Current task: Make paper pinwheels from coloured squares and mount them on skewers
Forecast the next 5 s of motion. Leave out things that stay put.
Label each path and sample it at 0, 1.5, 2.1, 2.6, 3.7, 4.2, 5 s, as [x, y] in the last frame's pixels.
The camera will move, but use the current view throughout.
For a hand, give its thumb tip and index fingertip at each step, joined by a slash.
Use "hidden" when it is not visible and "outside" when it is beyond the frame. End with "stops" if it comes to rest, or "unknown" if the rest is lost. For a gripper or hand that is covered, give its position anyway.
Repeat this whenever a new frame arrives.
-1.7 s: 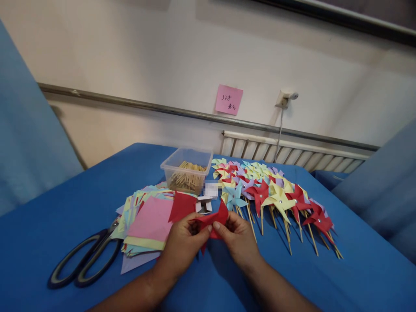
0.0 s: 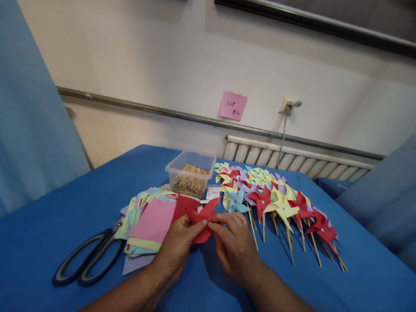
red paper pinwheel: [205, 218] [222, 241] [216, 226] [215, 227] [217, 229] stops
wooden skewer: hidden hidden [213, 288] [217, 284] [219, 276] [220, 274] [221, 272]
left hand: [210, 220]/[207, 221] [218, 250]/[215, 246] [217, 228]/[212, 230] [219, 229]/[213, 230] [220, 230]/[216, 230] [221, 230]/[215, 232] [223, 232]/[219, 231]
right hand: [221, 236]/[208, 226] [189, 162]/[192, 157] [207, 274]/[200, 272] [211, 263]/[206, 272] [219, 249]/[214, 264] [218, 249]/[217, 266] [218, 247]/[222, 262]

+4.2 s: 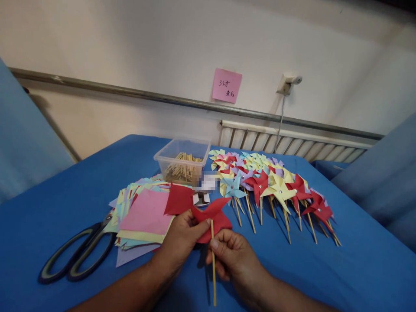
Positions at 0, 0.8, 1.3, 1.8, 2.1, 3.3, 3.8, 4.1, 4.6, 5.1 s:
wooden skewer: [214, 263] [216, 260] [216, 258] [216, 257] [214, 259] [218, 255] stops
right hand: [211, 238]/[212, 254] [211, 236]/[217, 250] [212, 235]/[217, 248] [213, 235]/[217, 248] [213, 238]/[213, 251] [212, 237]/[218, 251] stops

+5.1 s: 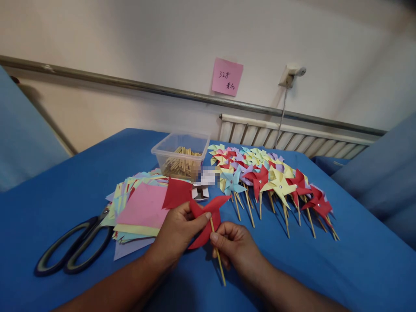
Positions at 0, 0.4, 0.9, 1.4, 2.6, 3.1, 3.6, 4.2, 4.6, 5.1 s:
red paper pinwheel: [210, 216] [210, 213] [220, 206] [210, 210] [256, 173] [290, 178] [289, 181] [293, 177] [243, 180] [240, 176]
wooden skewer: [218, 250] [218, 246] [222, 241] [216, 246] [254, 198] [284, 203] [283, 205] [286, 204] [247, 203] [245, 199]
left hand: [214, 213]/[204, 219] [212, 211]/[204, 217] [203, 204]/[206, 201] [212, 208]/[206, 215] [209, 209]/[208, 209] [214, 213]/[210, 213] [216, 214]/[213, 214] [217, 219]/[213, 218] [216, 221]/[213, 220] [216, 222]/[214, 221]
right hand: [210, 232]/[217, 245] [211, 228]/[218, 245] [220, 218]/[218, 232] [212, 221]/[206, 235] [254, 197]/[256, 204] [283, 199]/[283, 207] [285, 205]/[285, 211] [285, 202]/[283, 206] [249, 209]/[248, 215] [242, 205]/[242, 210]

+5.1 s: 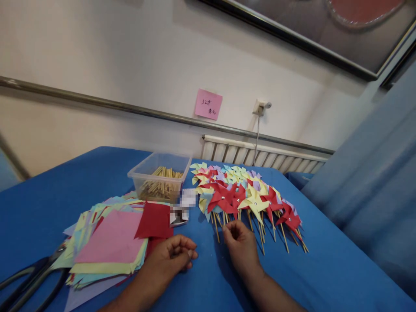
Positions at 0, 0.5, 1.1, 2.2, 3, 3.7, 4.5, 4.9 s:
red paper pinwheel: [222, 198] [235, 196] [233, 200] stops
wooden skewer: [227, 222] [236, 219] [235, 223] [235, 223] hidden hidden hidden hidden
red paper square with slits: [154, 220] [154, 220] [154, 220] [154, 220] [154, 220] [154, 220] [163, 221] [155, 220]
left hand: [196, 251]/[195, 250] [196, 254]/[195, 253] [197, 254]/[196, 253] [199, 255]/[197, 255] [191, 244]/[193, 247] [193, 247]/[191, 253] [175, 217]/[179, 213] [160, 163]/[161, 164]
right hand: [223, 228]/[224, 234] [230, 224]/[231, 230] [228, 228]/[229, 236] [228, 226]/[231, 234] [193, 223]/[195, 233] [188, 232]/[189, 239] [187, 236]/[188, 242] [187, 238]/[187, 244]

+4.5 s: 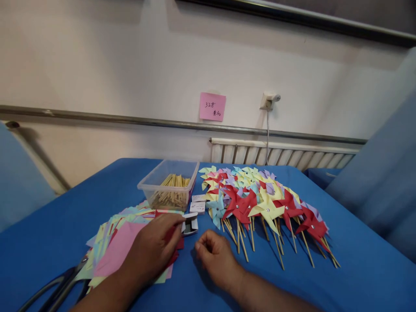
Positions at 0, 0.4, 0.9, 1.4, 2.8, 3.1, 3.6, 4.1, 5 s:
red paper square with slits: [173, 232] [165, 232] [170, 233] [139, 232] [197, 234] [195, 234] [194, 235] [193, 237] [182, 232]
left hand: [182, 229]/[186, 224] [162, 176]/[165, 176] [159, 247]/[171, 237] [146, 229]/[155, 221] [192, 253]/[196, 227] [189, 253]/[192, 226] [188, 256]/[191, 227] [190, 261]/[195, 233] [183, 249]/[184, 225]
right hand: [197, 247]/[198, 253] [197, 249]/[198, 256] [197, 257]/[195, 261] [195, 251]/[194, 259] [205, 231]/[202, 234] [205, 231]/[204, 233] [202, 236]/[203, 238] [199, 240]/[201, 241] [207, 237]/[216, 220]

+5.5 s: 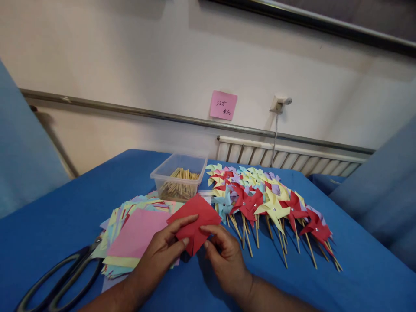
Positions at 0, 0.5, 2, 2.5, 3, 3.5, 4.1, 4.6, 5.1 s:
red paper square with slits: [196, 222] [197, 223] [197, 225] [197, 226] [196, 229] [202, 249] [203, 242] [203, 242] [184, 232]
left hand: [191, 238]/[197, 217] [195, 230]/[193, 219] [198, 236]/[197, 222] [198, 236]/[196, 224] [198, 236]/[196, 221] [201, 256]/[203, 216] [205, 240]/[208, 235] [203, 241]/[207, 236] [186, 227]/[189, 225]
right hand: [205, 244]/[201, 231] [203, 244]/[202, 245] [205, 240]/[208, 247] [204, 241]/[208, 249] [209, 235]/[211, 233] [201, 252]/[206, 235] [205, 238]/[211, 230] [204, 237]/[211, 231] [201, 263]/[195, 240]

